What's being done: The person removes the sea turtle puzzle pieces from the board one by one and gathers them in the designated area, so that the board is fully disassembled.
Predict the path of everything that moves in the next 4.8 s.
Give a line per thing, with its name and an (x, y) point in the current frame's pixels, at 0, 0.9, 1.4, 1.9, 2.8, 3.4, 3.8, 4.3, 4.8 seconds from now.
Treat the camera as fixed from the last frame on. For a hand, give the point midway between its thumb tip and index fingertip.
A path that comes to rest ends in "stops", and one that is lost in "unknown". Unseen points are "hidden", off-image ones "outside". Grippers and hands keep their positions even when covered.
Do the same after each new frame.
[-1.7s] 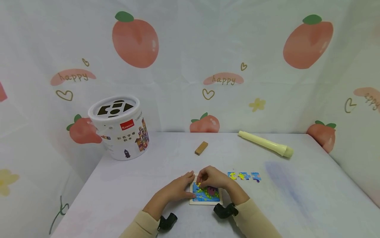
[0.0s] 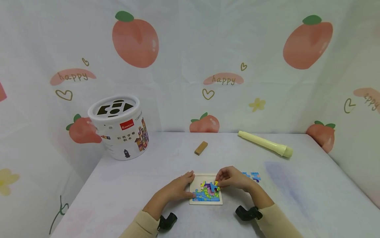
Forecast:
blue and yellow edge puzzle piece: (214, 187) (231, 187) stops
right hand: (215, 184) (232, 186) (234, 186) (235, 190) (235, 190) (235, 191) (232, 186) (211, 182) (204, 186)

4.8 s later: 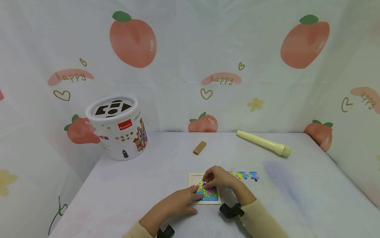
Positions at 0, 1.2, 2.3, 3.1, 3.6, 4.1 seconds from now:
green and yellow center puzzle piece: (204, 187) (207, 183) (231, 184) (244, 186) stops
right hand: (202, 186) (205, 180) (230, 180) (243, 182) (244, 183) (246, 188)

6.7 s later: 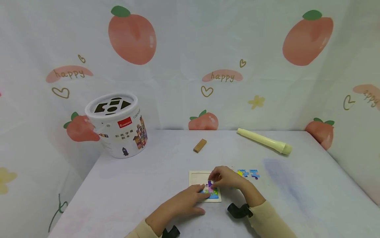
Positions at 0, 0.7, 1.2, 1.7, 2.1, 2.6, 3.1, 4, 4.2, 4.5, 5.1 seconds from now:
purple and pink puzzle piece: (211, 185) (211, 185) (211, 185) (211, 185) (211, 185) (212, 185) (212, 185) (230, 180) (238, 180) (249, 182) (258, 184)
right hand: (209, 184) (209, 185) (210, 184) (210, 183) (210, 183) (210, 184) (210, 183) (229, 178) (237, 178) (249, 180) (258, 182)

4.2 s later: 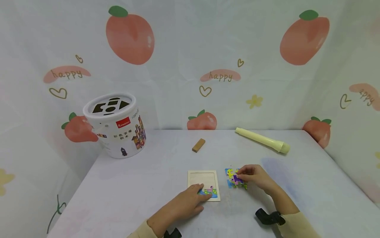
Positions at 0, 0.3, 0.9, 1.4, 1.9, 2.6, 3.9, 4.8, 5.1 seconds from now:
purple and pink puzzle piece: (237, 179) (247, 181) (256, 183) stops
left hand: (208, 205) (207, 204) (200, 196) (195, 195) unknown
right hand: (236, 177) (248, 179) (257, 181) (258, 182) (258, 186) (258, 185) (211, 182) (193, 191) (193, 192)

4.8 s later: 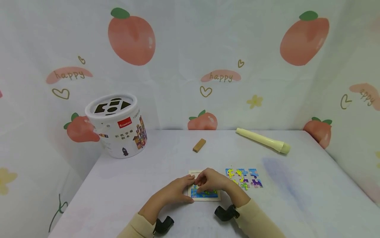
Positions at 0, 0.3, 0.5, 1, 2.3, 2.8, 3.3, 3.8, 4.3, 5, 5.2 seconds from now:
blue corner puzzle piece: (195, 194) (195, 194) (195, 193) (196, 193) (202, 195) (217, 196) (229, 198) (236, 199) stops
right hand: (194, 190) (193, 191) (193, 191) (193, 191) (200, 190) (215, 192) (228, 194) (233, 194) (236, 199) stops

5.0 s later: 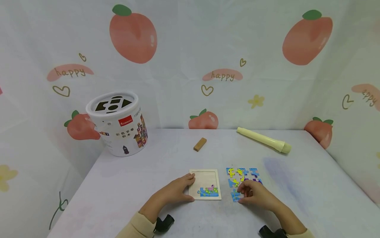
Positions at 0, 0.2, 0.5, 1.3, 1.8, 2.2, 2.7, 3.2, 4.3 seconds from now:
right hand: (237, 199) (237, 199) (237, 198) (236, 197) (224, 191) (213, 185) (205, 188) (205, 193) (205, 190)

